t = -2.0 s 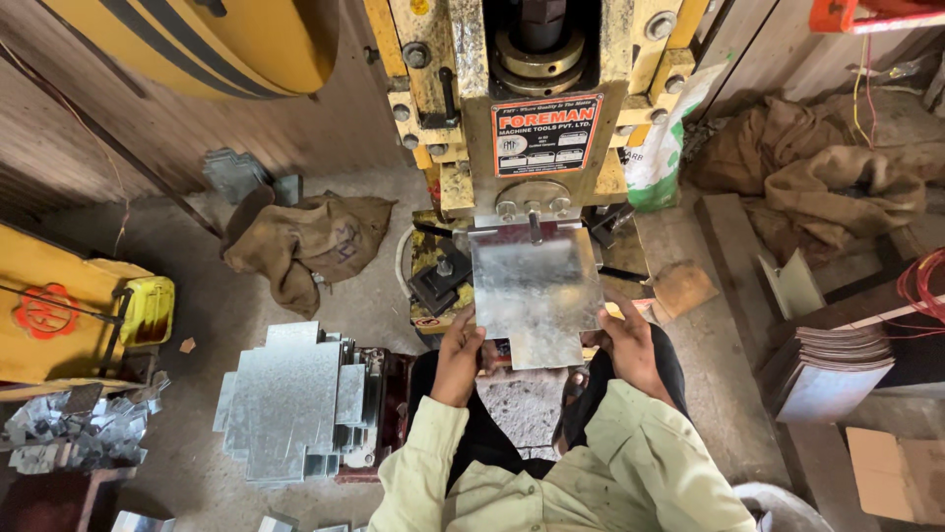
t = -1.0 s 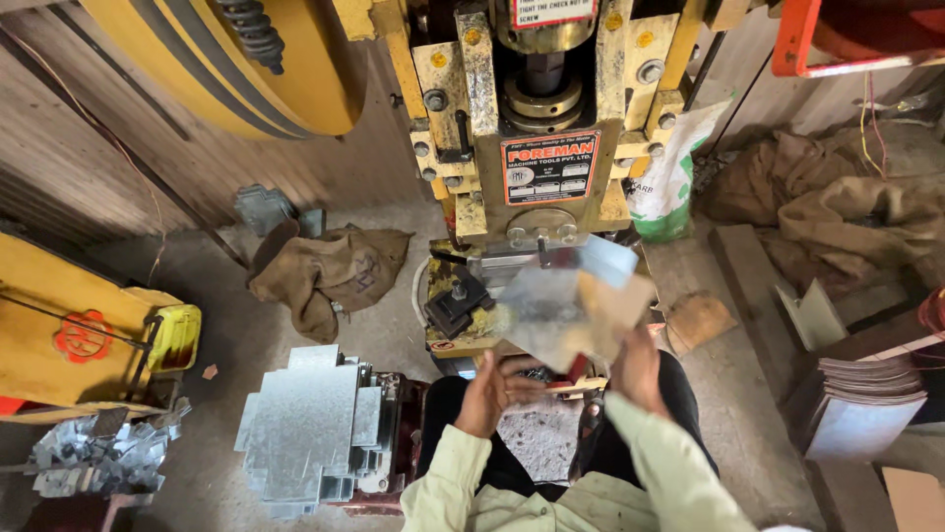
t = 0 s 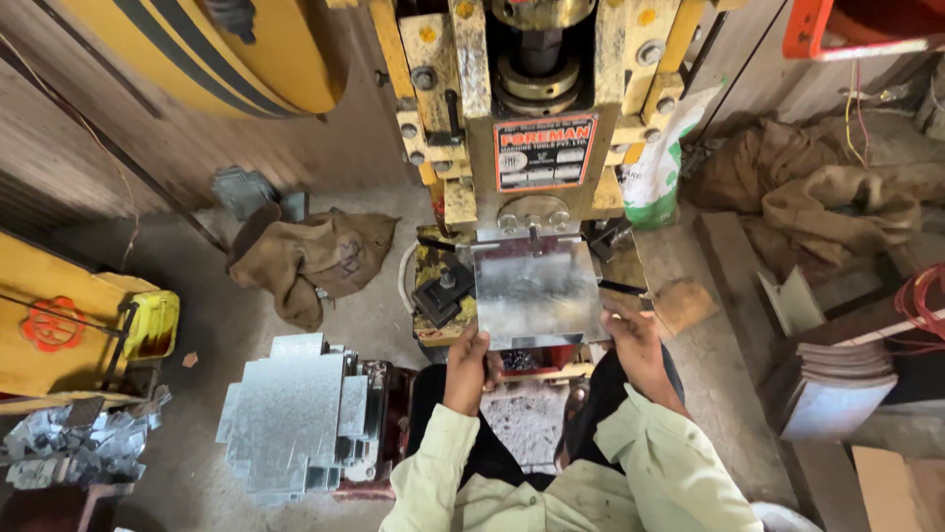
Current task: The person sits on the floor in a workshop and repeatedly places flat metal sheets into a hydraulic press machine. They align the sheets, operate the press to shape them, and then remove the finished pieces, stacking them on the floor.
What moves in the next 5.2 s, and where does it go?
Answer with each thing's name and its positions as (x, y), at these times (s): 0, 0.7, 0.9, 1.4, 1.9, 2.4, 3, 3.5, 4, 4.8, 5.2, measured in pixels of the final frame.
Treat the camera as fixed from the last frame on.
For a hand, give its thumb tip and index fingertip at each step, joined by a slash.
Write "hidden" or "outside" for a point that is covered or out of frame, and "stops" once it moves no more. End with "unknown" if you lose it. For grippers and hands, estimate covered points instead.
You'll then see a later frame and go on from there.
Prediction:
notched galvanized metal sheet: (537, 294) (536, 283) (568, 284) (537, 278) (535, 257) (551, 303) (534, 261) (541, 260) (543, 310) hidden hidden
left hand: (483, 331)/(488, 317) (467, 314)/(505, 331) (486, 323)/(509, 317) (494, 325)/(489, 305) (524, 329)/(530, 330) (516, 318)/(520, 337) (499, 302)/(476, 271) (501, 289)/(474, 277) (514, 357)/(476, 310) (342, 360)/(302, 353) (256, 389)/(192, 401)
right hand: (605, 314)/(600, 307) (604, 273)/(591, 275) (610, 297)/(609, 291) (556, 321)/(550, 328) (565, 319)/(551, 324) (631, 299)/(585, 298) (556, 294)/(586, 256) (572, 286)/(607, 254) (612, 300)/(602, 291) (450, 436)/(435, 435) (536, 408)/(524, 407)

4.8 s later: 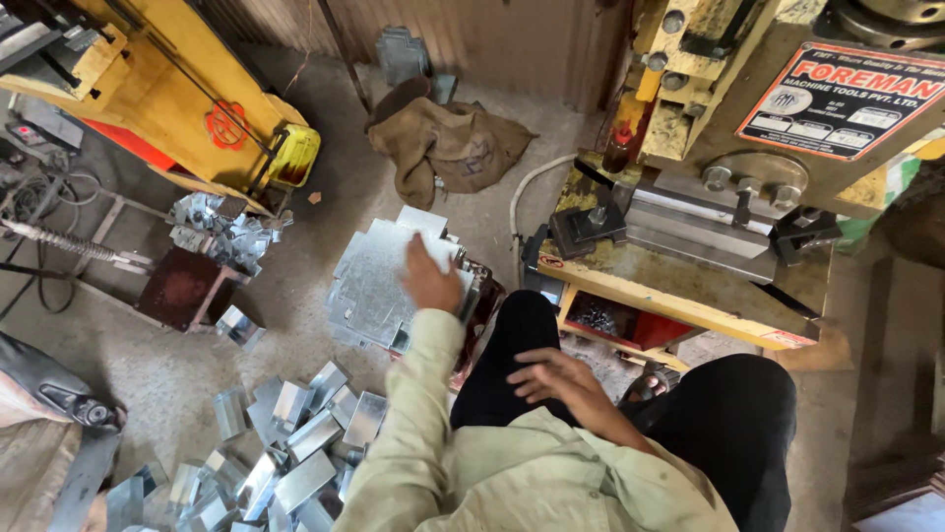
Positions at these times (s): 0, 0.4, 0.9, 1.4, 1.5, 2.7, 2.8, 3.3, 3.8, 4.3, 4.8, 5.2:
notched galvanized metal sheet: (387, 281) (396, 277) (547, 308) (666, 305) (669, 297) (711, 280) (713, 287) (659, 274) (673, 264) (693, 243) (692, 254) (683, 248)
left hand: (450, 260)/(417, 238) (365, 255)/(311, 244) (503, 281)/(490, 295) (607, 324)/(609, 304) (609, 315)/(612, 298) (612, 282)/(649, 283) (625, 301)/(661, 296) (589, 295)/(595, 287) (597, 288)/(609, 286) (593, 267)/(625, 278) (627, 281)/(633, 277) (619, 275)/(620, 261)
right hand: (540, 371)/(522, 364) (619, 380)/(605, 374) (603, 416)/(604, 365) (707, 361)/(711, 353) (708, 357)/(718, 346) (747, 308)/(731, 301) (688, 352)/(673, 341) (714, 348)/(727, 320) (750, 317)/(742, 302) (794, 289)/(752, 288) (694, 308)/(684, 309) (686, 301)/(664, 306)

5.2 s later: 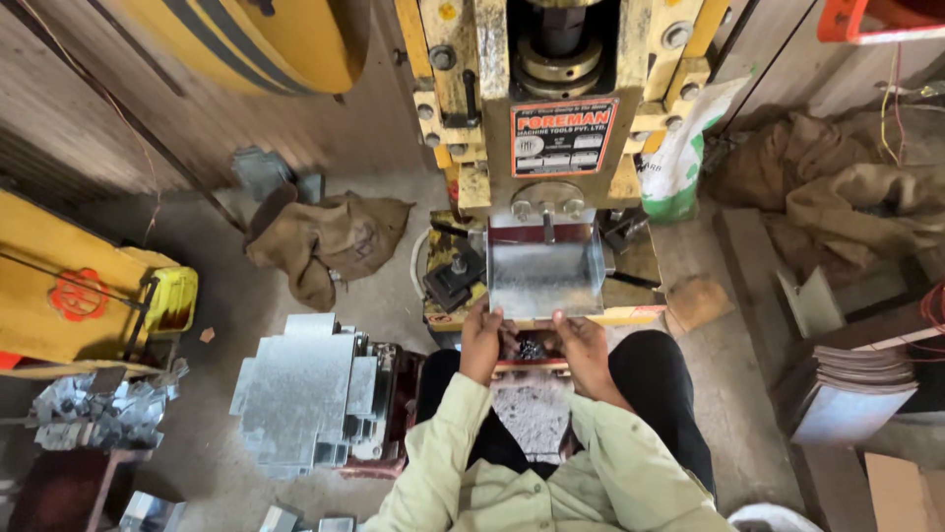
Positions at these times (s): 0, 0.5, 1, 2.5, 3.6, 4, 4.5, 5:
notched galvanized metal sheet: (543, 272) (541, 267) (541, 262) (546, 255) (457, 344) outside hidden hidden
notched galvanized metal sheet: (303, 387) (303, 387) (303, 387) (303, 387) (303, 387) (303, 387) (298, 357) (407, 367)
left hand: (498, 315)/(497, 300) (542, 354)/(547, 349) (533, 283)/(531, 309) (508, 292)/(480, 269) (499, 396)/(502, 386) (398, 341)/(389, 335) (272, 351)/(207, 358) (363, 359)/(359, 364)
right hand: (559, 317)/(547, 326) (554, 318)/(552, 318) (610, 318)/(573, 326) (580, 291)/(605, 263) (522, 360)/(533, 330) (403, 480)/(391, 479) (490, 411)/(481, 409) (506, 428)/(502, 385)

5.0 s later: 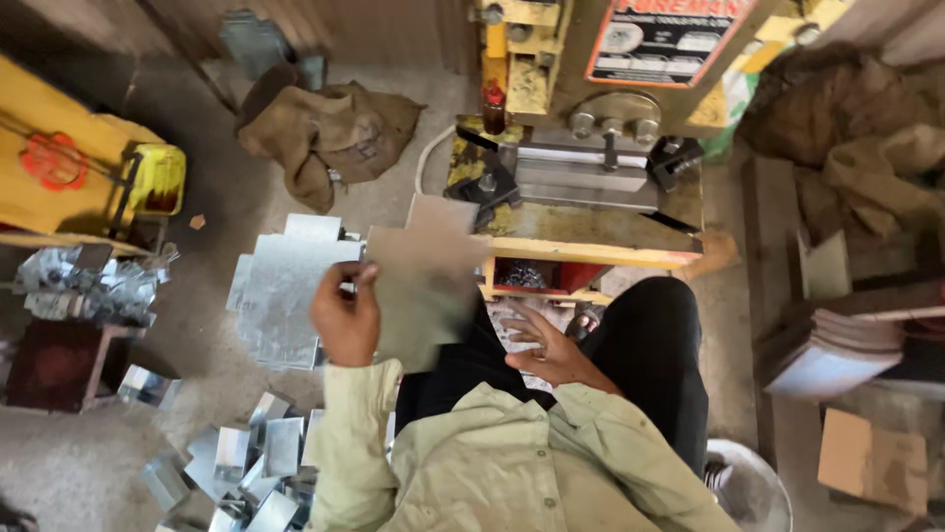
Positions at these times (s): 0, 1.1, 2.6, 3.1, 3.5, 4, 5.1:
notched galvanized metal sheet: (424, 284) (582, 239) (571, 244) (583, 226) (581, 219) (582, 220) (580, 208)
left hand: (373, 271)/(368, 276) (521, 255)/(526, 245) (548, 279)/(551, 268) (530, 254)/(531, 253) (517, 258)/(522, 244) (498, 243)/(518, 244) (522, 243)/(517, 229)
right hand: (513, 355)/(512, 313) (642, 263)/(645, 239) (627, 324)/(619, 303) (628, 275)/(629, 254) (657, 248)/(611, 262) (682, 245)/(622, 247) (596, 259)/(584, 261)

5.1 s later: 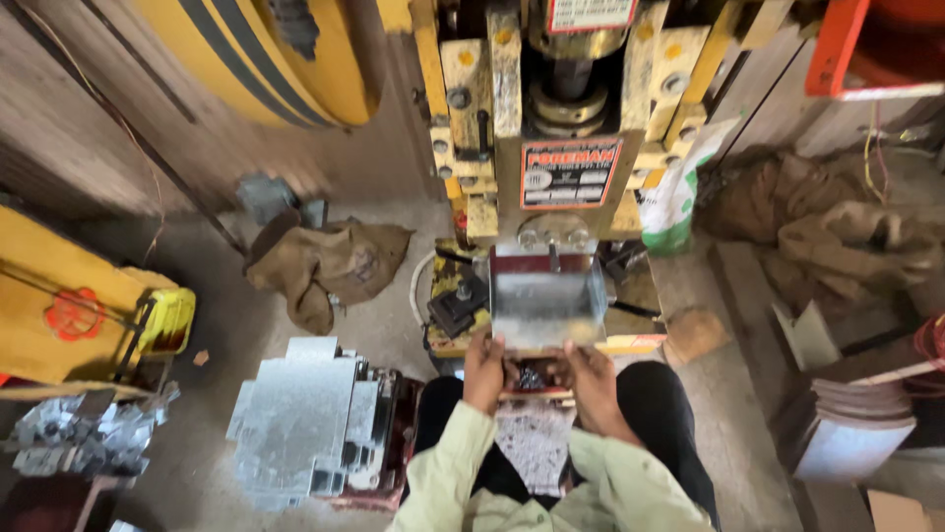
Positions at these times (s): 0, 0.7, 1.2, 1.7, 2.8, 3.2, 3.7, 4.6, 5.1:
notched galvanized metal sheet: (546, 301) (550, 280) (521, 258) hidden (565, 294) (557, 286) (562, 284) (488, 363) hidden
left hand: (499, 338)/(495, 326) (530, 341)/(541, 346) (553, 269)/(568, 281) (559, 294)/(571, 299) (522, 330)/(504, 301) (516, 325)/(490, 296) (515, 317)/(486, 312) (530, 435)/(527, 414) (394, 386)/(374, 375)
right hand: (568, 346)/(559, 350) (577, 356)/(558, 359) (578, 322)/(548, 334) (503, 320)/(484, 318) (589, 325)/(618, 291) (581, 321)/(611, 297) (584, 316)/(620, 291) (552, 377)/(557, 356) (413, 513)/(396, 516)

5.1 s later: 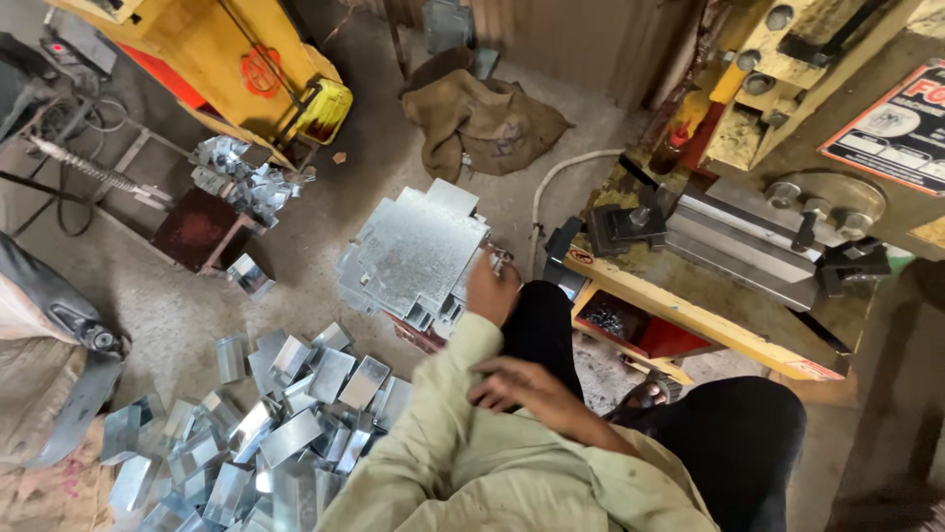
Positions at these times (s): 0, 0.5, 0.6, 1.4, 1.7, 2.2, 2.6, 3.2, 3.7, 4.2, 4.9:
notched galvanized metal sheet: (416, 250) (419, 248) (414, 252) (688, 328) (710, 317) (729, 299) (738, 296) (740, 299) (719, 297) (723, 314) (735, 290)
left hand: (512, 268)/(499, 249) (381, 226)/(354, 222) (377, 227)/(353, 228) (622, 299)/(621, 295) (629, 312)/(631, 304) (644, 292)/(646, 283) (621, 270)/(640, 279) (657, 321)/(680, 311) (656, 290)/(653, 275) (634, 320)/(640, 317) (623, 275)/(654, 288)
right hand: (497, 385)/(476, 378) (630, 389)/(616, 380) (636, 387)/(622, 379) (680, 404)/(683, 387) (727, 377)/(740, 358) (782, 360)/(781, 334) (860, 373)/(792, 327) (672, 408)/(653, 387) (830, 372)/(824, 361) (783, 376)/(782, 353) (832, 343)/(794, 329)

